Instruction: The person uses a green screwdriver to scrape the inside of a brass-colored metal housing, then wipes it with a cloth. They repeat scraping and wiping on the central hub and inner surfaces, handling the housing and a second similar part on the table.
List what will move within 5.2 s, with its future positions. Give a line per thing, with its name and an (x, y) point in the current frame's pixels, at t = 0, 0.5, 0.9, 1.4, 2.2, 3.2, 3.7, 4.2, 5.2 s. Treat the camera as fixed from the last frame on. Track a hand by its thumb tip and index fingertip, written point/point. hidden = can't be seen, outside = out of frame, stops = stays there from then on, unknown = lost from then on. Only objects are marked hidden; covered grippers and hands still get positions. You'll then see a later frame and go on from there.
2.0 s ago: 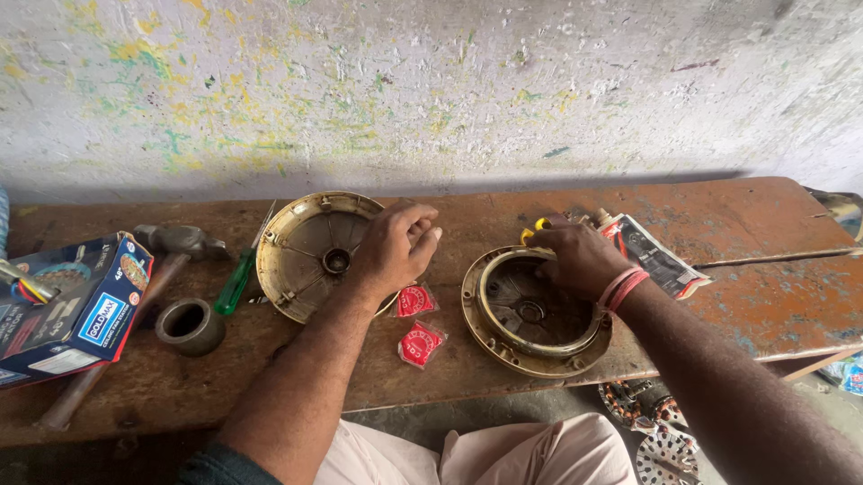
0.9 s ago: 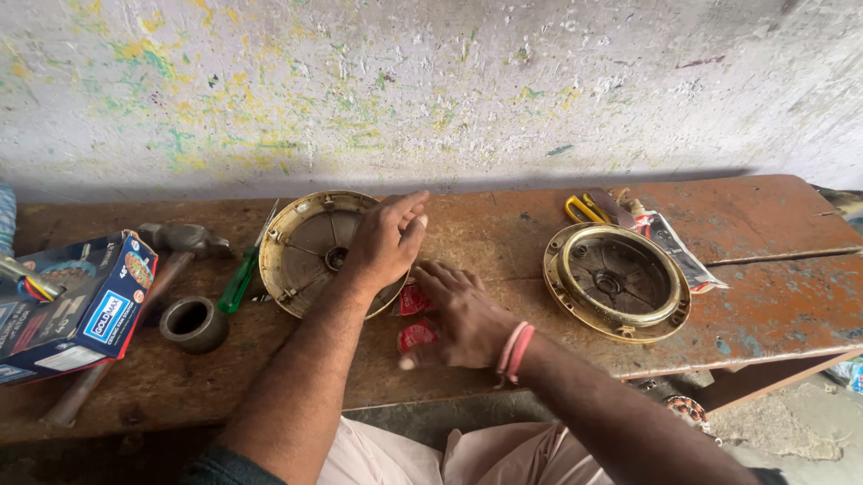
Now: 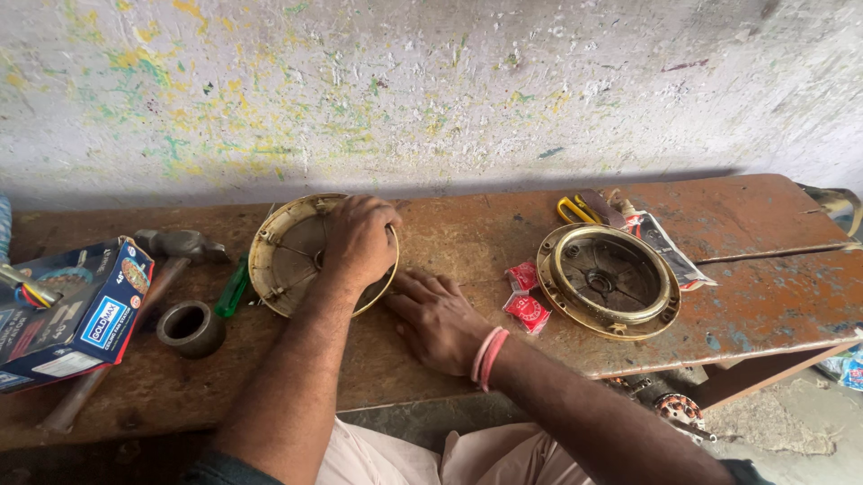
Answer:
ribbed brass housing: (318, 256) (347, 256) (385, 270) (385, 270) (385, 270) (385, 270) (387, 264) (426, 247) (419, 244)
green screwdriver: (237, 278) (237, 278) (237, 278) (239, 276) (499, 265) (520, 282) (512, 288) (493, 273) (488, 218)
torn wrapper scrap: (443, 274) (492, 256) (492, 259) (492, 259) (492, 259) (492, 259) (492, 259) hidden hidden
left hand: (390, 231)/(396, 223) (423, 250)/(431, 248) (434, 248)/(446, 230) (293, 212)/(280, 208) (439, 199)/(430, 199) (293, 319)/(280, 298) (357, 235)/(334, 227) (390, 216)/(380, 207) (387, 214)/(375, 194)
right hand: (398, 332)/(378, 296) (479, 312)/(484, 291) (515, 293)/(511, 267) (489, 341)/(495, 336) (480, 324)/(493, 248) (487, 265)/(488, 249) (479, 278)/(481, 263) (470, 275)/(475, 262) (463, 235)/(462, 238)

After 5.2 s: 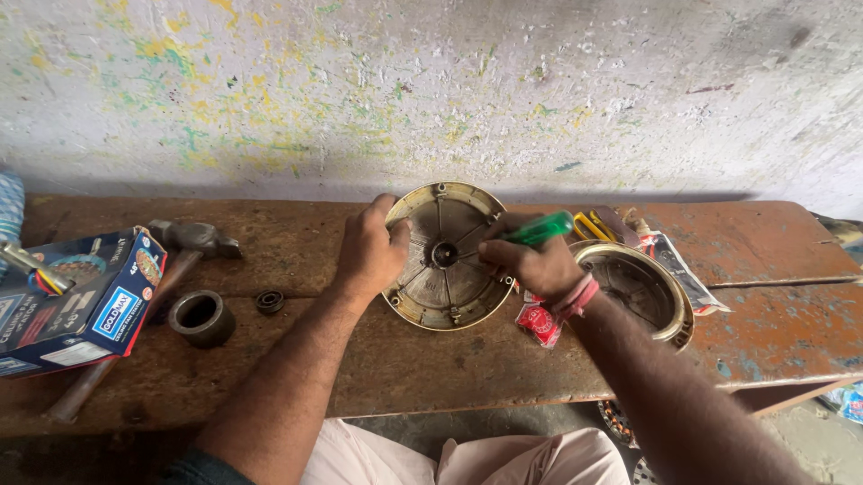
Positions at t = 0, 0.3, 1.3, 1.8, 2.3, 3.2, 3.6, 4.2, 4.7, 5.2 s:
ribbed brass housing: (445, 256) (444, 257) (446, 257) (444, 282) (442, 285) (444, 281) (444, 277) (446, 269) stops
green screwdriver: (523, 236) (527, 258) (516, 272) (503, 262) (504, 253) (522, 277) (508, 288) (501, 285) (504, 280) (489, 279)
left hand: (409, 221)/(398, 200) (406, 222)/(397, 203) (403, 226)/(394, 207) (398, 264)/(385, 229) (423, 254)/(408, 230) (417, 238)/(395, 221) (411, 238)/(389, 218) (408, 237)/(390, 231) (399, 244)/(385, 230) (396, 249)/(382, 226)
right hand: (487, 247)/(485, 251) (492, 255)/(488, 256) (482, 259)/(479, 263) (466, 271)/(464, 272) (470, 274)/(471, 276) (482, 279)/(481, 283) (470, 272)/(468, 277) (465, 291)/(470, 283) (468, 273)/(467, 274) (462, 271)/(467, 275)

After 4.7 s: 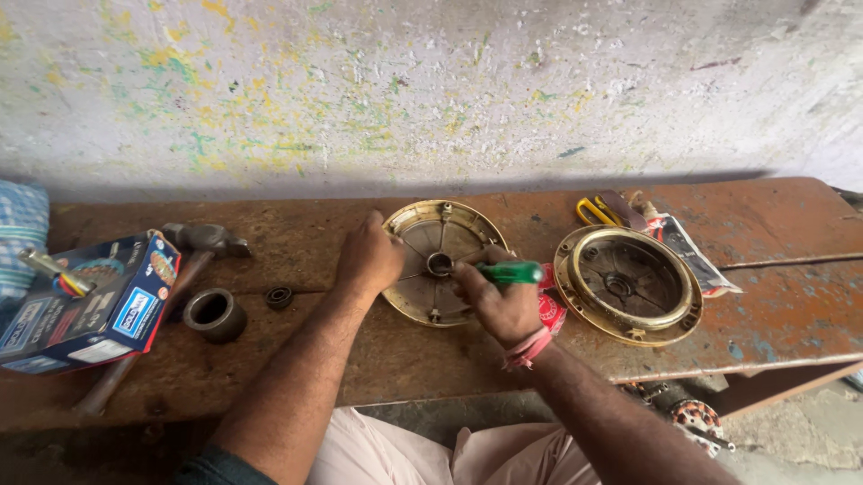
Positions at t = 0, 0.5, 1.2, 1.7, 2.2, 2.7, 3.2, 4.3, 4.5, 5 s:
green screwdriver: (499, 272) (484, 271) (508, 227) (524, 221) (487, 214) (519, 256) (504, 268) (478, 220) (513, 223) (527, 281)
left hand: (396, 239)/(383, 226) (394, 244)/(379, 222) (404, 234)/(392, 209) (400, 231)/(385, 202) (403, 227)/(393, 205) (401, 228)/(392, 210) (403, 229)/(389, 205) (405, 225)/(393, 202) (402, 224)/(393, 205) (397, 227)/(388, 207)
right hand: (462, 266)/(462, 267) (457, 264)/(462, 268) (473, 246)/(470, 244) (484, 238)/(479, 239) (463, 238)/(465, 247) (479, 246)/(474, 248) (472, 267)/(470, 262) (458, 254)/(457, 250) (470, 244)/(465, 242) (501, 256)/(487, 253)

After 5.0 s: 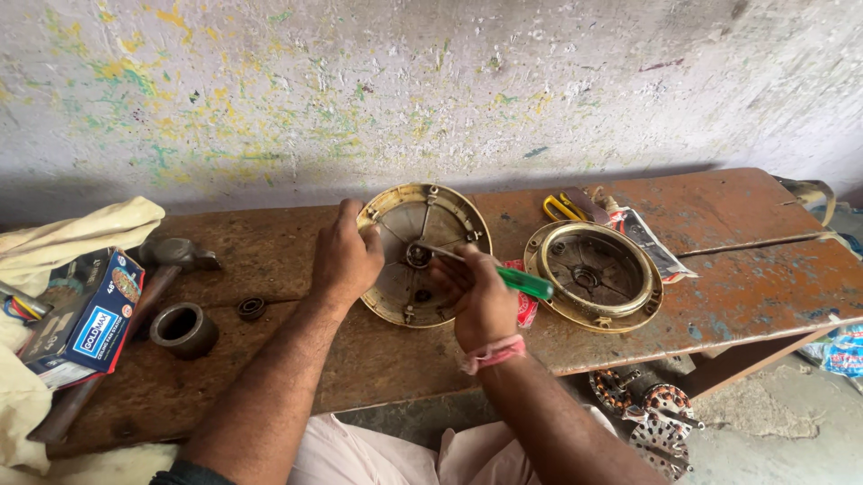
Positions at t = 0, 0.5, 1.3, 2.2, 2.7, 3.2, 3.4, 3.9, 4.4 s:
ribbed brass housing: (421, 255) (402, 220) (376, 190) (414, 287) (414, 287) (416, 285) (419, 286) (424, 282) (426, 281)
green screwdriver: (502, 275) (520, 355) (513, 354) (521, 262) (440, 174) (467, 263) (477, 269) (498, 264) (487, 285)
left hand: (373, 229)/(363, 210) (355, 205)/(349, 196) (316, 190)/(306, 190) (388, 221)/(383, 217) (348, 214)/(349, 226) (380, 243)/(364, 242) (380, 253)/(371, 242) (380, 238)/(376, 231) (380, 238)/(381, 232)
right hand: (476, 252)/(463, 250) (484, 333)/(485, 314) (483, 328)/(487, 307) (493, 259)/(476, 243) (409, 191)/(388, 185) (430, 277)/(432, 275) (444, 272)/(446, 273) (462, 266)/(455, 265) (451, 287)/(447, 280)

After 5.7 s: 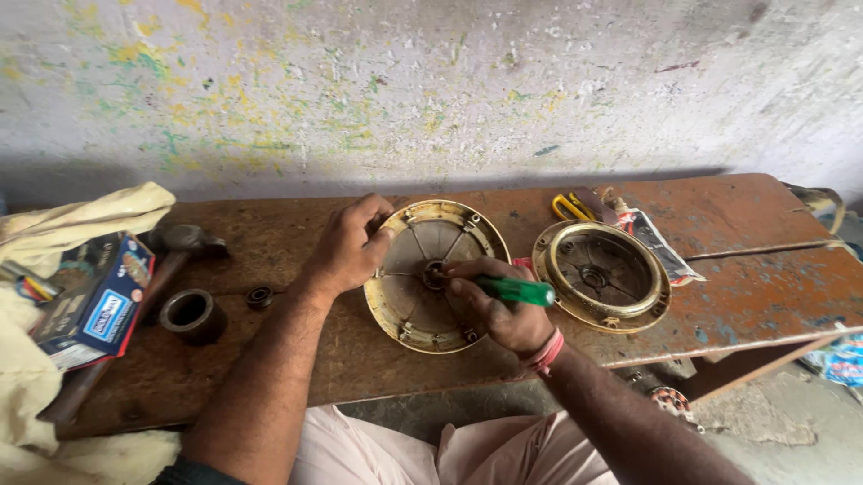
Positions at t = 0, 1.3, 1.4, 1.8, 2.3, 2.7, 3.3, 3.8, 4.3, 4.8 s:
green screwdriver: (502, 287) (510, 298) (514, 297) (501, 320) (508, 316) (504, 315) (507, 287) (517, 290) (506, 291) (493, 311)
right hand: (462, 285)/(453, 275) (470, 297)/(463, 286) (471, 299)/(466, 291) (467, 314)/(461, 302) (464, 305)/(463, 293) (464, 309)/(461, 295) (469, 285)/(464, 276) (465, 281)/(461, 273) (468, 284)/(465, 276) (456, 295)/(448, 283)

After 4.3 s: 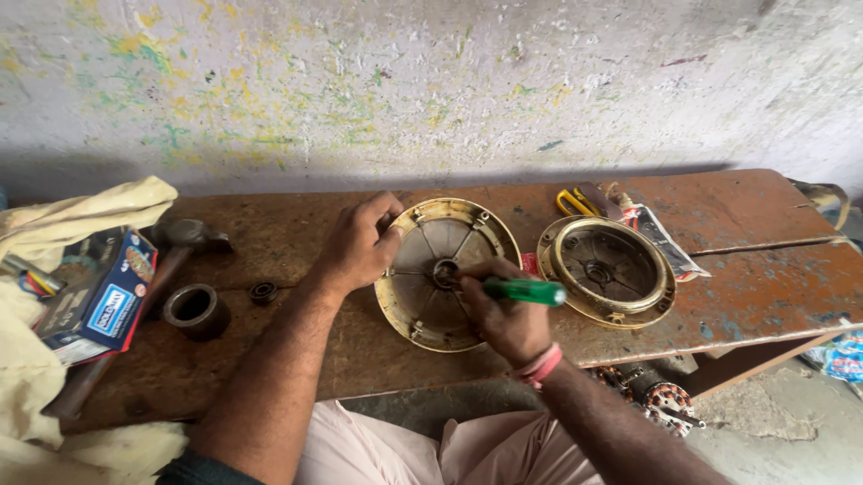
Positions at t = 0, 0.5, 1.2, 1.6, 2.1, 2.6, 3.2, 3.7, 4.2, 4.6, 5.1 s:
green screwdriver: (510, 288) (496, 308) (498, 290) (505, 282) (515, 274) (493, 307) (501, 295) (494, 295) (539, 266) (463, 275) (433, 287)
right hand: (471, 281)/(469, 274) (459, 293)/(452, 280) (464, 294)/(451, 281) (465, 285)/(457, 275) (463, 285)/(457, 277) (464, 293)/(459, 279) (462, 291)/(456, 285) (459, 289)/(454, 279) (488, 272)/(485, 265) (444, 280)/(448, 271) (435, 284)/(430, 283)

